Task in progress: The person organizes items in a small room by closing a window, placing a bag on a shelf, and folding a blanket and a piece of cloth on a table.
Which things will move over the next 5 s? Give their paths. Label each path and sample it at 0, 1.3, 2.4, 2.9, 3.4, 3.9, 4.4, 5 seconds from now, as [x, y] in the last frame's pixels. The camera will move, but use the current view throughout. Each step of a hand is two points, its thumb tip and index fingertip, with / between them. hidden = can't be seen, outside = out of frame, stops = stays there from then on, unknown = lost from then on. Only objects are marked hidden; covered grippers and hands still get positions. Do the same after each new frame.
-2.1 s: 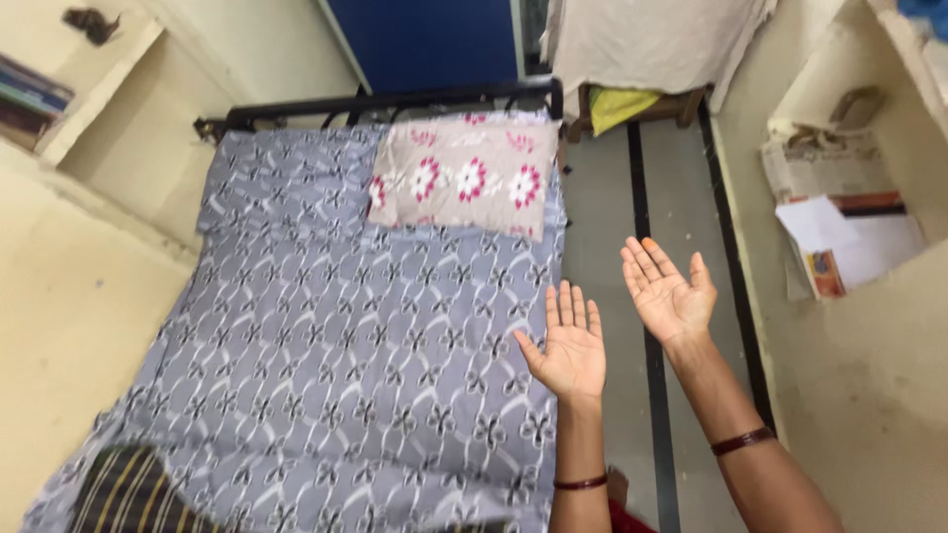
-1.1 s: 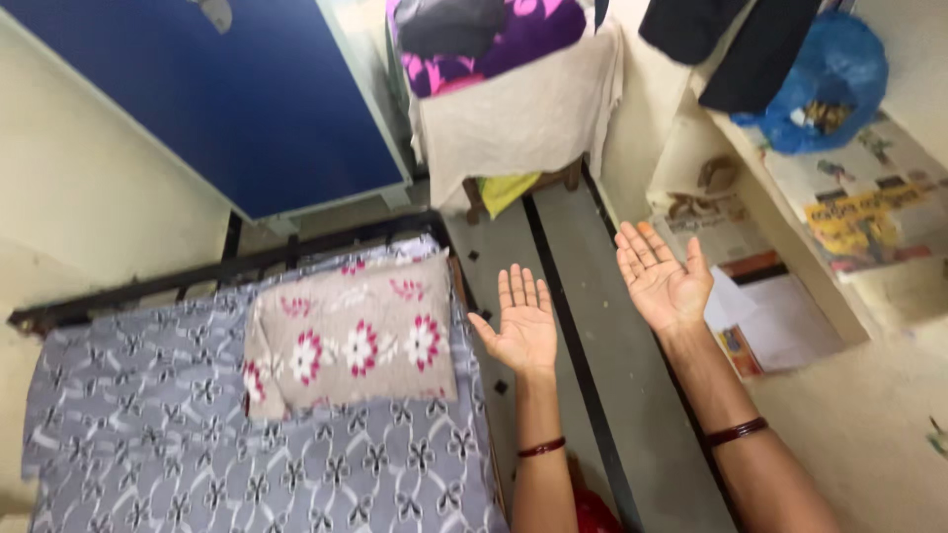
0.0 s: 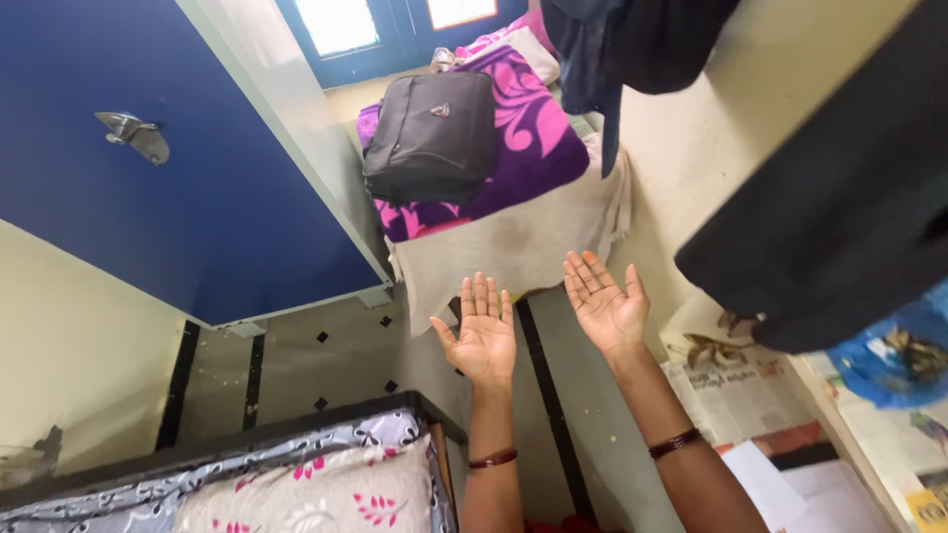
black laptop bag: [430, 136] [430, 136] [486, 182] [498, 193] [536, 197] stops
blue window shutter with frosted glass: [335, 27] [335, 27] [335, 27] [335, 27] [335, 27] [335, 27] [335, 27] outside
left hand: [429, 318]/[467, 278] [377, 98]/[393, 99] [429, 104]/[409, 104] [417, 91]/[409, 104] [407, 54]/[403, 55] outside outside outside
right hand: [632, 265]/[586, 254] [520, 113]/[512, 114] [490, 106]/[505, 116] [475, 100]/[493, 81] [426, 70]/[441, 56] [417, 68]/[423, 68] [418, 40]/[414, 40] [418, 55]/[414, 57]

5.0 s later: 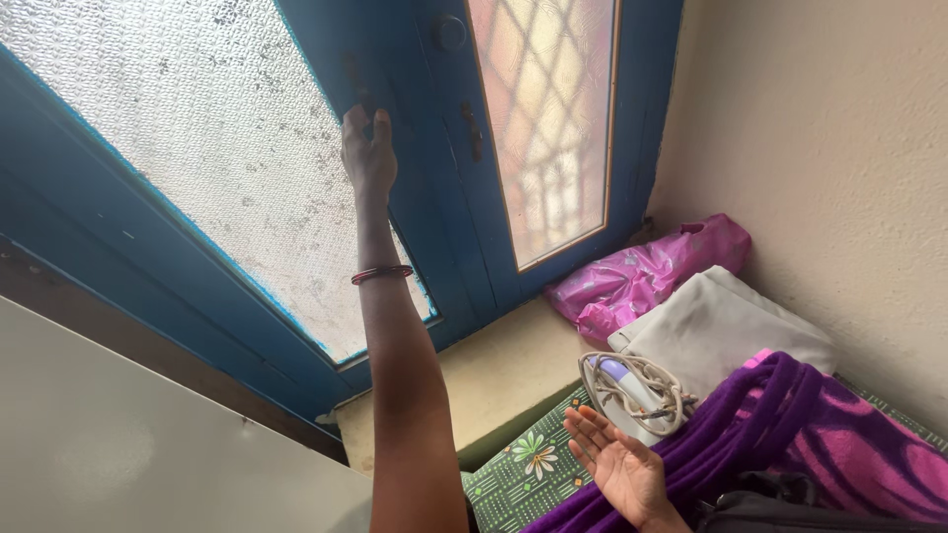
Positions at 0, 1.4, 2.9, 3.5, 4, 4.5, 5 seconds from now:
blue window shutter with frosted glass: [230, 163] [206, 262] [143, 347] [194, 363] [316, 454] stops
left hand: [383, 111]/[360, 101] [425, 229]/[348, 247] [358, 314]/[279, 327] [349, 323]/[274, 278] [548, 342]/[539, 293] [780, 496]/[740, 442] outside/[763, 509]
right hand: [621, 432]/[583, 409] [643, 444]/[599, 419] [764, 475]/[692, 447] [776, 476]/[703, 446] [876, 471]/[806, 432] outside outside

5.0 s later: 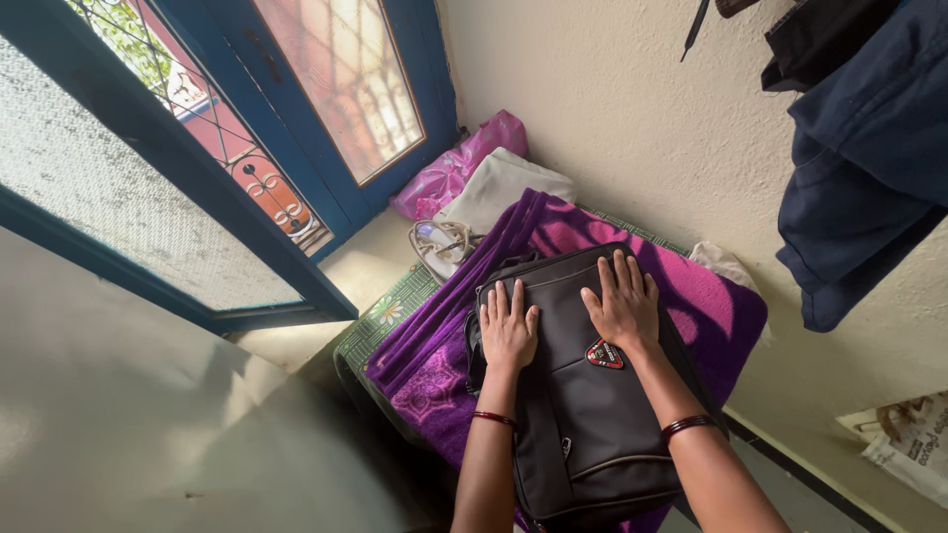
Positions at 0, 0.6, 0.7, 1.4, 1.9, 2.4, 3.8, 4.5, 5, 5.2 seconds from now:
blue window shutter with frosted glass: [126, 185] [126, 185] [126, 185] [81, 152] [113, 204] stops
white and lilac clothes iron with wrapped cord: [441, 246] [441, 246] [441, 246] [433, 245] [417, 249] [407, 238] [322, 261] [299, 246] [304, 239] [306, 241]
left hand: [535, 307]/[515, 279] [400, 253]/[393, 221] [373, 236]/[358, 208] [327, 237]/[316, 241] [398, 265]/[403, 232] [400, 252]/[394, 241] [335, 279]/[312, 279] [317, 256]/[305, 268] [325, 251]/[308, 263] [334, 251]/[310, 265]
right hand: [586, 291]/[605, 257] [530, 279]/[538, 250] [499, 271]/[502, 247] [451, 253]/[455, 235] [435, 252]/[432, 240] [436, 251]/[429, 210] [443, 253]/[440, 237] stops

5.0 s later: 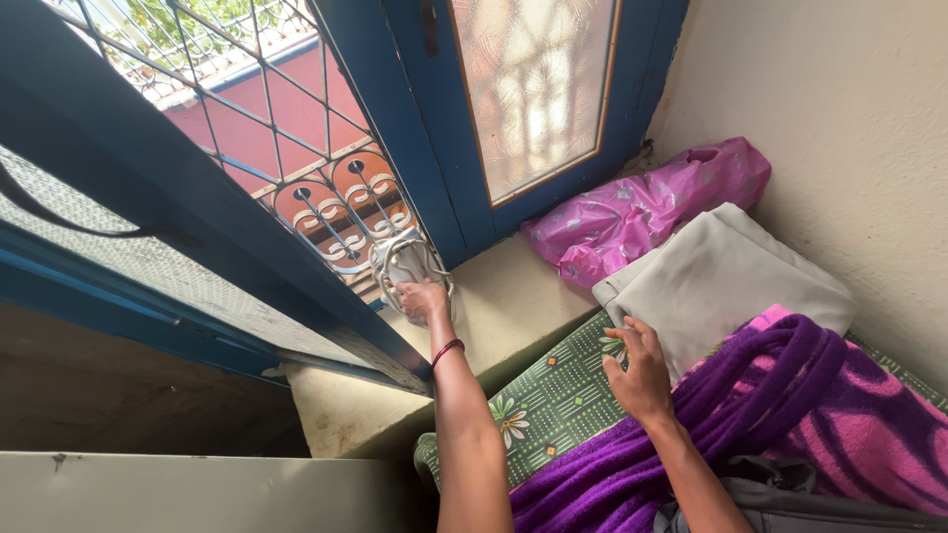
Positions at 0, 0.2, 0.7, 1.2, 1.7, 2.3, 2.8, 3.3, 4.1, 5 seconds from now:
black laptop bag: [785, 506] [785, 506] [785, 506] [785, 506] [785, 506] [785, 506] [751, 528] outside outside outside
white and lilac clothes iron with wrapped cord: [410, 272] [413, 277] [417, 286] [437, 315] [437, 315] [437, 315] [437, 315] [437, 315] hidden hidden
left hand: [429, 279]/[406, 290] [440, 283]/[407, 293] [432, 292]/[391, 304] [690, 346]/[666, 322] outside/[827, 492] outside outside outside outside outside
right hand: [609, 358]/[610, 332] [607, 358]/[609, 332] [606, 352]/[608, 328] [722, 396]/[715, 358] outside outside outside outside outside unknown

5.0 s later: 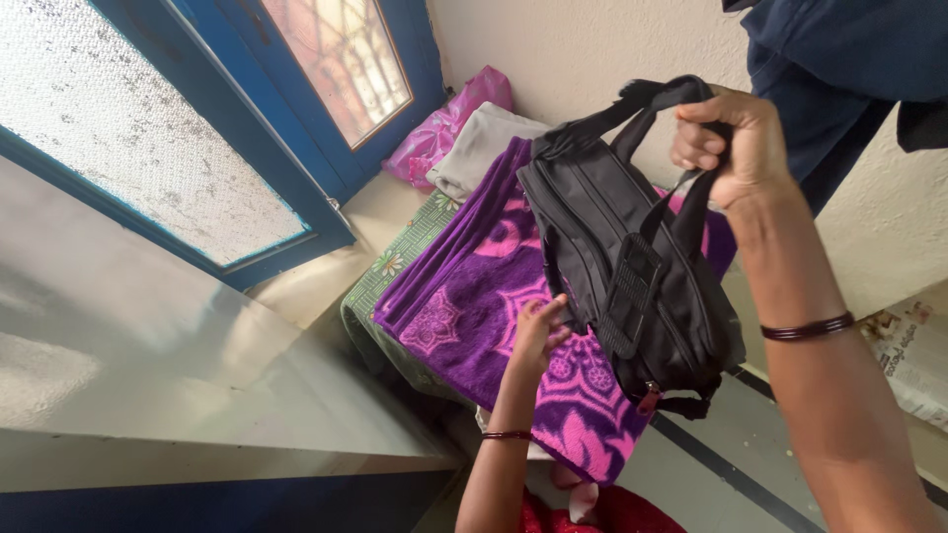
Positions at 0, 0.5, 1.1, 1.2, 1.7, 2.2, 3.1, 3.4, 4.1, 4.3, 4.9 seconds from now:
black laptop bag: [630, 274] [613, 281] [601, 285] [593, 285] [589, 285] [587, 289] [578, 284] [566, 289] [549, 326] [553, 321] [595, 524]
left hand: [562, 299]/[547, 299] [499, 234]/[504, 231] [577, 146]/[573, 150] [545, 161]/[538, 156] [513, 166]/[524, 177] [540, 163]/[538, 180] [575, 241]/[566, 225] [529, 238]/[525, 227] [468, 291]/[459, 262] [459, 277]/[446, 249] [461, 417]/[439, 373]
right hand: [690, 105]/[706, 123] [631, 148]/[619, 147] [659, 123]/[645, 128] [639, 136]/[626, 137] [591, 181]/[555, 163] [622, 118]/[615, 94] [576, 198]/[563, 157] [546, 211]/[539, 187] [459, 261]/[456, 249] [461, 257]/[456, 235] [478, 414]/[421, 391]

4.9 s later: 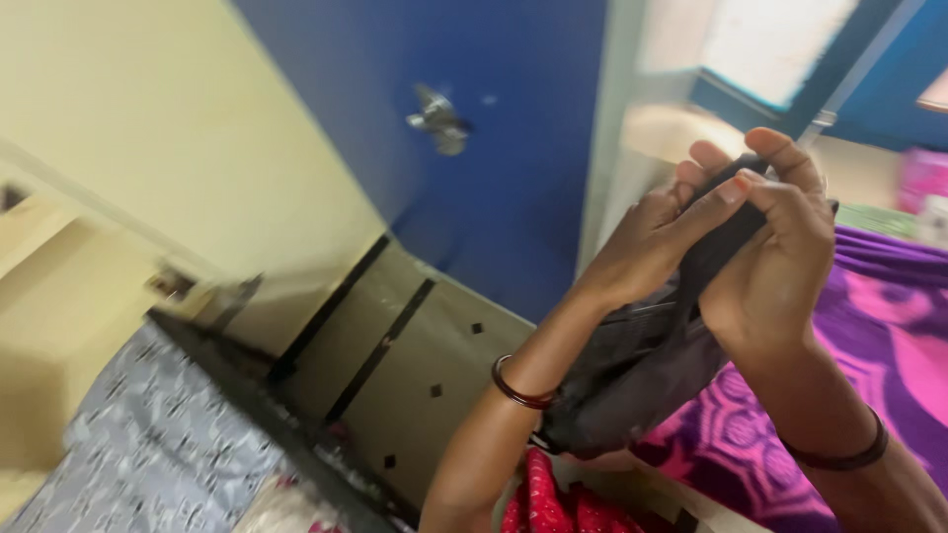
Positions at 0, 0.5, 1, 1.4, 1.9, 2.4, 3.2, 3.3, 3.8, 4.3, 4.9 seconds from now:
black laptop bag: [659, 341] [430, 357] [301, 349] [246, 366] [165, 321] [102, 278] outside outside outside outside outside
left hand: [728, 195]/[740, 194] [438, 268]/[417, 275] [264, 277]/[269, 275] [217, 303]/[206, 288] [127, 297]/[114, 293] [77, 374]/outside [55, 338]/[47, 351] [20, 315]/[1, 327] outside outside outside
right hand: [755, 183]/[759, 133] [411, 238]/[410, 193] [264, 282]/[247, 241] [232, 297]/[190, 258] [85, 275]/[114, 281] outside outside outside outside outside outside

